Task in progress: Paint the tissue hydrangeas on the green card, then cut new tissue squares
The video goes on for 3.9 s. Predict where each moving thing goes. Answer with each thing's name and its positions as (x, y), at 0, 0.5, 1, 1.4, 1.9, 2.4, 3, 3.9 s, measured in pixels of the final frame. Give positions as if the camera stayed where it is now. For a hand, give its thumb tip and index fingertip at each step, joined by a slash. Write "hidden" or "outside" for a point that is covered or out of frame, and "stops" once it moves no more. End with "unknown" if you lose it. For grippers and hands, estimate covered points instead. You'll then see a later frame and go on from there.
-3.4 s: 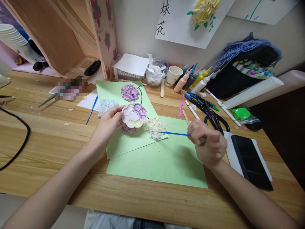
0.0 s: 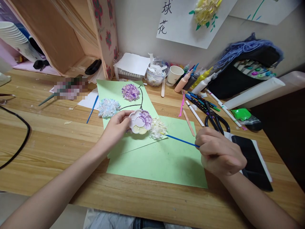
blue paintbrush: (186, 142) (184, 145) (184, 143) (184, 142) (184, 138) (185, 136) (185, 138) (174, 136)
right hand: (224, 159)/(204, 159) (220, 164)/(203, 164) unknown

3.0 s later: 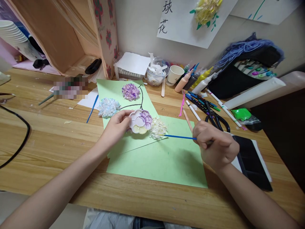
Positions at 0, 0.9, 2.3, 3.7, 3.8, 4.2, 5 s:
blue paintbrush: (185, 137) (174, 135) (196, 123) (191, 129) (186, 131) (182, 133) (191, 134)
right hand: (227, 141)/(204, 151) (208, 134)/(190, 148) (251, 109)/(222, 134) (238, 127)/(211, 143) (231, 129)/(206, 144) (217, 133)/(199, 146) (244, 143)/(209, 152)

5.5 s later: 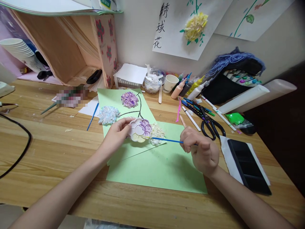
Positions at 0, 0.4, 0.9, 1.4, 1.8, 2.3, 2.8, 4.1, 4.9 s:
flower-shaped paint palette: (140, 130) (140, 130) (140, 129) (140, 130) (139, 129) (139, 128) (139, 128) (124, 124) (127, 126)
blue paintbrush: (171, 141) (169, 141) (169, 140) (166, 142) (185, 136) (179, 133) (185, 132) (193, 134) (198, 133)
left hand: (135, 123)/(137, 119) (136, 123)/(137, 119) (134, 123)/(137, 119) (135, 123)/(138, 119) (134, 122)/(136, 119) (133, 122)/(135, 118) (132, 122)/(135, 117) (119, 118)/(119, 115) (122, 120)/(121, 116)
right hand: (203, 142)/(188, 154) (199, 142)/(187, 155) (198, 139)/(184, 153) (195, 147)/(182, 157) (231, 131)/(204, 147) (210, 125)/(192, 138) (226, 127)/(201, 140) (222, 134)/(206, 137) (224, 129)/(210, 134)

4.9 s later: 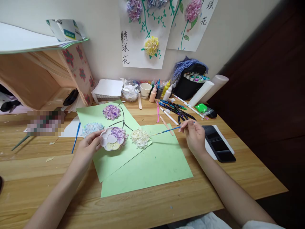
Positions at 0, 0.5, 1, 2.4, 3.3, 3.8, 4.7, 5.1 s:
flower-shaped paint palette: (112, 139) (114, 139) (113, 139) (126, 148) (121, 143) (122, 144) (127, 148) (124, 145)
blue paintbrush: (173, 129) (169, 133) (166, 136) (151, 150) (168, 139) (168, 135) (147, 153) (160, 140)
left hand: (106, 135)/(106, 131) (106, 136)/(108, 132) (107, 136)/(107, 131) (118, 142)/(121, 137) (115, 139)/(116, 135) (116, 139)/(116, 135) (119, 142)/(122, 138) (117, 141)/(119, 136)
right hand: (188, 121)/(181, 128) (185, 124)/(178, 132) (182, 127)/(176, 134) (172, 143)/(162, 150) (189, 130)/(179, 138) (191, 131)/(179, 138) (167, 150)/(156, 155) (182, 135)/(172, 140)

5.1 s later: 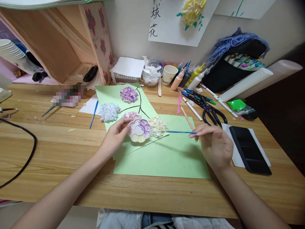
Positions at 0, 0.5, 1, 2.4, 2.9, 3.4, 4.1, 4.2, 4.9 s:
flower-shaped paint palette: (140, 130) (135, 127) (135, 127) hidden (134, 139) stops
blue paintbrush: (183, 132) (190, 135) (197, 130) (192, 129) (203, 124) (209, 121) (193, 122) (192, 122) (188, 123)
small white tissue scrap: hidden hidden hidden (163, 135) (164, 138) (144, 128) (109, 110) (106, 97) hidden
left hand: (133, 124)/(135, 120) (131, 121)/(131, 117) (131, 121)/(131, 117) (158, 132)/(156, 136) (158, 136)/(157, 139) (138, 128)/(138, 129) (102, 106)/(102, 110) (102, 93)/(102, 96) (146, 62)/(147, 67)
right hand: (217, 131)/(199, 135) (226, 132)/(205, 138) (238, 127)/(216, 134) (228, 123)/(209, 130) (248, 121)/(223, 126) (258, 119)/(231, 124) (226, 119)/(211, 123) (222, 118)/(208, 122) (217, 117)/(204, 124)

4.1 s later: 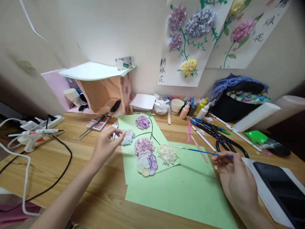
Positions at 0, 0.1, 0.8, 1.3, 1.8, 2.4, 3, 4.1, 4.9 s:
flower-shaped paint palette: (147, 164) (147, 164) (147, 164) (146, 163) (146, 154) (149, 150) (150, 150) (149, 150) (146, 147)
blue paintbrush: (203, 152) (201, 152) (197, 153) (175, 163) (175, 168) (167, 167) (167, 166) (179, 159) (200, 159)
small white tissue scrap: (128, 135) (127, 125) hidden hidden hidden hidden hidden hidden hidden
left hand: (124, 133)/(124, 135) (125, 123)/(124, 125) (157, 100)/(158, 102) (140, 151)/(136, 156) (142, 152)/(141, 154) (144, 150)/(142, 148) (144, 150)/(142, 148) (144, 149)/(142, 147) (142, 147)/(140, 145)
right hand: (234, 152)/(220, 155) (231, 151)/(218, 154) (225, 150)/(214, 155) (202, 166)/(190, 169) (201, 173)/(188, 174) (187, 177)/(175, 174) (188, 173)/(176, 172) (203, 161)/(191, 162) (230, 160)/(214, 162)

